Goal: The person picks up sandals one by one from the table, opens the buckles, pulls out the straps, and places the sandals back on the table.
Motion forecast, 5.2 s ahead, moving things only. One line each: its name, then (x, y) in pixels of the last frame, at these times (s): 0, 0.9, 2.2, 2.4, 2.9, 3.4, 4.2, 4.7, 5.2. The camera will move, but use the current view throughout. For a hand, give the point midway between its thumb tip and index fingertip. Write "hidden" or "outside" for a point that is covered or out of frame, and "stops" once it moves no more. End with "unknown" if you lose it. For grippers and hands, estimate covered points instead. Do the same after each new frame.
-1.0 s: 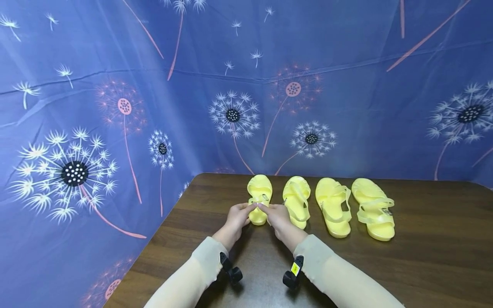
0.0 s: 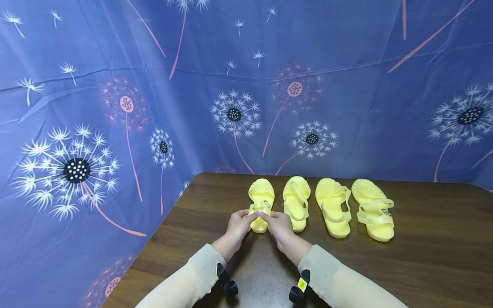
yellow sandal: (260, 204) (262, 211) (263, 220) (263, 223) (263, 227) (263, 233) (264, 237) stops
left hand: (261, 214) (261, 221) (261, 233) (261, 235) (261, 239) (261, 245) (263, 250) (261, 248) (270, 232)
right hand: (271, 215) (270, 222) (272, 234) (272, 236) (272, 242) (272, 248) (272, 253) (278, 252) (281, 252)

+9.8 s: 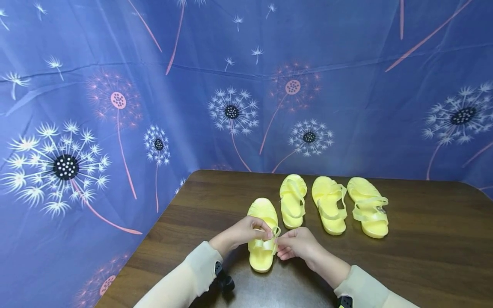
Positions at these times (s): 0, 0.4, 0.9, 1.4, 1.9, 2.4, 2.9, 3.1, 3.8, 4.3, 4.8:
left hand: (276, 239) (277, 239) (277, 239) (276, 240) (276, 240) (276, 239) (276, 240) (276, 239) (275, 238) (272, 235) (269, 232)
right hand: (279, 246) (280, 245) (277, 253) (279, 245) (279, 239) (282, 232) (291, 227) (292, 227) (274, 240) stops

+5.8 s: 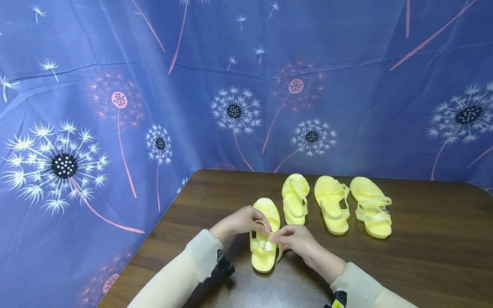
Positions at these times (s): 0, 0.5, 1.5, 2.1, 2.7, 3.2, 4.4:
left hand: (275, 233) (273, 231) (275, 228) (274, 232) (265, 224) (259, 220) (254, 223)

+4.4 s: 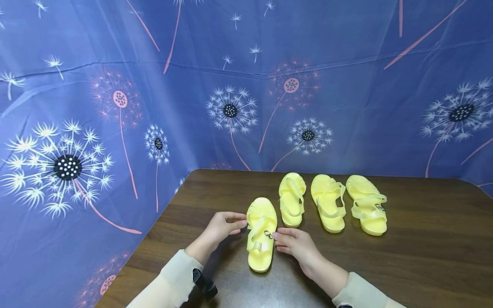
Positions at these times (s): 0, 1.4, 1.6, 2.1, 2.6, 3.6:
yellow sandal: (261, 234) (259, 230) (258, 226) (257, 216) (257, 207) hidden
left hand: (251, 223) (256, 246) (255, 241) (254, 228) (255, 218) unknown
right hand: (281, 235) (269, 247) (268, 242) (265, 228) (266, 219) unknown

